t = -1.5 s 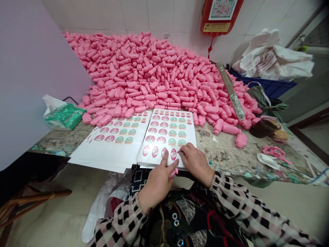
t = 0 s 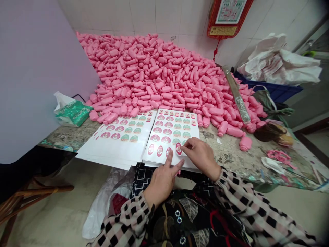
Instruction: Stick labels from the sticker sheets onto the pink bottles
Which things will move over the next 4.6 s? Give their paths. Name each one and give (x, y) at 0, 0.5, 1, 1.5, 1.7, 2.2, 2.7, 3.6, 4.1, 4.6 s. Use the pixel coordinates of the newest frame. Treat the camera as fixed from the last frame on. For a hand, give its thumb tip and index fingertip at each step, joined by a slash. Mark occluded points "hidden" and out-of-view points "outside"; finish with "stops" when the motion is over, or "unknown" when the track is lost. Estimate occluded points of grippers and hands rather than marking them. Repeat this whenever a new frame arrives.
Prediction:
pink plastic bottle: (178, 172) (165, 164) (171, 160) (170, 165) (172, 170) (122, 202) hidden hidden hidden hidden
pink oval sticker: (178, 148) (173, 157) (171, 161) (171, 168) (171, 173) (121, 204) hidden hidden hidden hidden
pink plastic bottle: (245, 143) (245, 143) (245, 143) (245, 143) (245, 143) (245, 143) (246, 144) (166, 169) (167, 173) (167, 173)
left hand: (172, 174)/(183, 160) (161, 148)/(169, 149) (165, 145)/(174, 147) (174, 153)/(175, 151) (173, 153)/(178, 153) (132, 201)/(128, 196) (131, 208)/(131, 211) (168, 171)/(171, 161) stops
right hand: (183, 147)/(186, 150) (180, 154)/(184, 156) (177, 161)/(181, 163) (180, 161)/(183, 160) (177, 160)/(179, 158) (230, 143)/(229, 143) (244, 144)/(250, 144) (177, 151)/(176, 150) (174, 150)/(176, 152) (175, 150)/(176, 152)

